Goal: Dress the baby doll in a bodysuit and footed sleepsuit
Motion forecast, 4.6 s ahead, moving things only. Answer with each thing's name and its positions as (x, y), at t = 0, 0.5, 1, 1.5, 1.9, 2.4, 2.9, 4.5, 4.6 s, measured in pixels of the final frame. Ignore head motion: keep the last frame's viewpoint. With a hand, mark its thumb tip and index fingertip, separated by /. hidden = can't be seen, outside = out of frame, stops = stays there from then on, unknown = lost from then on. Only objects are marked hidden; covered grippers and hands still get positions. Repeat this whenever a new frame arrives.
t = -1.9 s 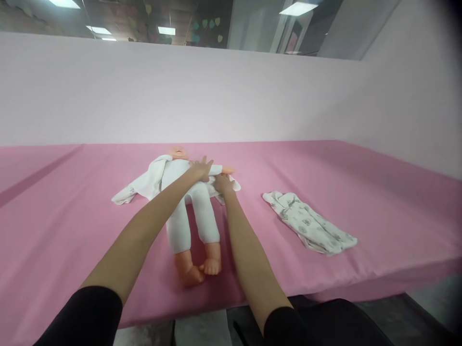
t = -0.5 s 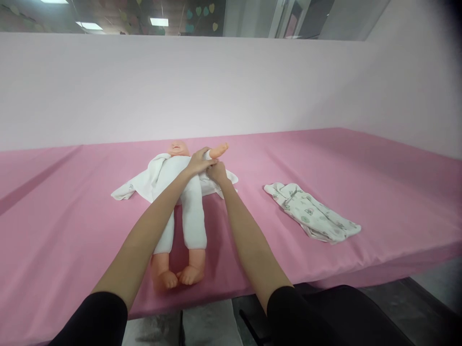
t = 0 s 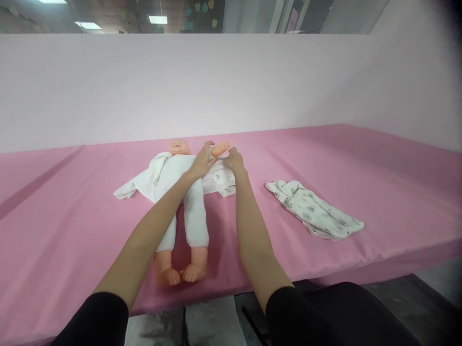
white long-sleeved baby top: (213, 179) (220, 180) (220, 180) (221, 180) (221, 180) (221, 181) (221, 181) (194, 169) (194, 170)
left hand: (217, 158)/(216, 144) (211, 168)/(220, 161) (211, 170)/(215, 162) (214, 171)/(220, 162) (214, 171)/(220, 162) (225, 170)/(222, 166) (224, 171)/(219, 165) (189, 154)/(193, 147) (193, 156)/(195, 153)
right hand: (222, 160)/(228, 152) (234, 157)/(234, 149) (233, 158)/(233, 153) (231, 159)/(225, 154) (229, 159)/(222, 156) (230, 162)/(225, 155) (230, 166)/(231, 160) unknown

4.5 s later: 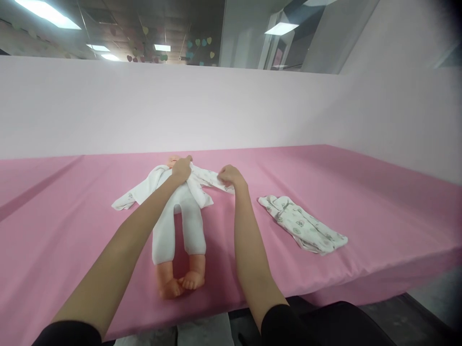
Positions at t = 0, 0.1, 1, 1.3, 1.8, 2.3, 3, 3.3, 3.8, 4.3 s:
baby doll: (178, 204) (178, 204) (179, 203) (179, 203) (180, 200) (180, 200) (178, 202) (177, 196) (174, 194) (130, 274)
white long-sleeved baby top: (192, 183) (192, 183) (190, 181) (189, 187) (173, 183) (198, 181) (196, 182) (198, 184) (183, 196) (183, 196)
white patterned baby pants: (302, 225) (302, 225) (302, 225) (302, 225) (302, 225) (302, 225) (302, 225) (302, 225) (293, 223) (148, 162)
left hand: (188, 168)/(191, 162) (192, 171)/(193, 167) (177, 163)/(180, 160) (184, 175)/(181, 167) (161, 173)/(156, 172) (140, 176)/(137, 172) (168, 199)/(163, 188) (165, 196)/(162, 188) (165, 189)/(165, 178) (167, 156)/(166, 148)

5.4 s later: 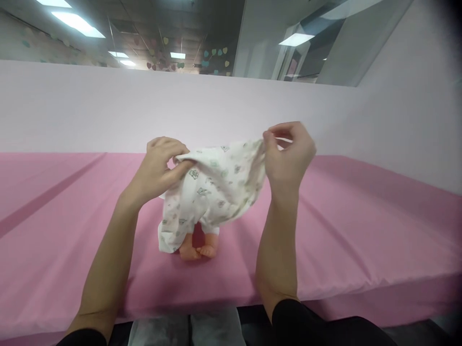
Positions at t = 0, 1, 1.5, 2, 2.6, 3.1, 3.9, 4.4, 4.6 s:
white patterned baby pants: (213, 187) (181, 193) (188, 197) (193, 197) (202, 196) (208, 199) (200, 188) stops
left hand: (194, 163)/(193, 168) (192, 155)/(186, 160) (194, 185)/(185, 187) (193, 160)/(194, 158) (187, 166)/(186, 168) (203, 182)/(209, 168) (193, 157)/(198, 162) (196, 163)/(206, 162) (193, 161)/(198, 153)
right hand: (269, 126)/(267, 130) (197, 152)/(194, 152) (195, 172)/(190, 166) (194, 180)/(186, 167) (201, 168)/(195, 163) (206, 159)/(201, 161) (202, 148)/(196, 156) (205, 164)/(196, 156) (200, 162)/(189, 158)

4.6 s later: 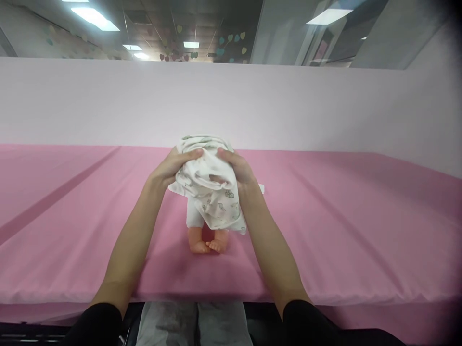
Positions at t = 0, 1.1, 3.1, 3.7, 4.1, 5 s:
baby doll: (202, 224) (202, 224) hidden (215, 208) (213, 208) (206, 189)
white patterned baby pants: (212, 183) (219, 186) hidden (205, 195) (205, 197) (204, 201)
left hand: (205, 153)/(211, 146) (206, 167)/(208, 162) unknown
right hand: (213, 154)/(201, 150) (216, 162)/(221, 159) (208, 151)/(213, 144) (205, 168)/(199, 160) (202, 166)/(201, 163) (195, 176)/(193, 164)

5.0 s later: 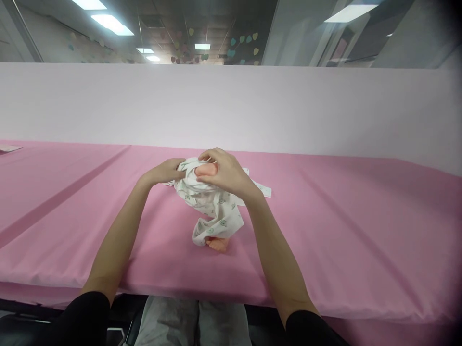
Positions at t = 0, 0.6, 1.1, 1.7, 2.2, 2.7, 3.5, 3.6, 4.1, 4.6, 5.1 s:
baby doll: (212, 187) (213, 189) (212, 188) (212, 188) (212, 188) (209, 193) (211, 198) stops
white patterned baby pants: (209, 200) (212, 217) (213, 217) (212, 204) (210, 207) (222, 198) (222, 204) (223, 203) (216, 208) (207, 206) (209, 203)
left hand: (190, 176)/(191, 175) (178, 204)/(189, 195) (182, 200)/(192, 189) (192, 187)/(203, 177) (190, 188)/(196, 183) (184, 203)/(197, 195) (216, 245)/(218, 245) (211, 244)/(209, 240) (224, 191)/(216, 157) (199, 171)/(206, 161) (211, 183)/(205, 183)
right hand: (202, 175)/(200, 163) (188, 199)/(189, 192) (189, 198)/(190, 190) (224, 168)/(226, 171) (212, 183)/(216, 185) (225, 168)/(228, 167) (216, 177)/(225, 179) (217, 177)/(225, 179) (209, 170)/(209, 172) (211, 193)/(221, 187) (208, 168)/(206, 171)

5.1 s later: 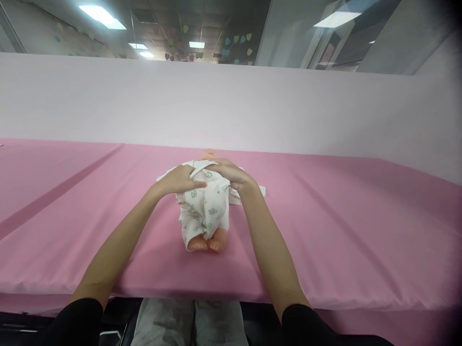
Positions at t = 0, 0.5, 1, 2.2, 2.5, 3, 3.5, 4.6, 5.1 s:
left hand: (206, 183)/(201, 183) (206, 172)/(211, 172) (204, 178)/(201, 182) (210, 194)/(215, 184) (207, 186)/(207, 186) (204, 177)/(208, 174) (207, 179)/(211, 175) (205, 165)/(207, 168) (211, 188)/(212, 178)
right hand: (203, 168)/(202, 171) (208, 177)/(205, 175) (208, 178)/(202, 174) (210, 171)/(207, 172) (207, 195)/(212, 187) (210, 185)/(205, 172) (215, 172)/(213, 165) (202, 172)/(201, 175) (204, 172)/(202, 170)

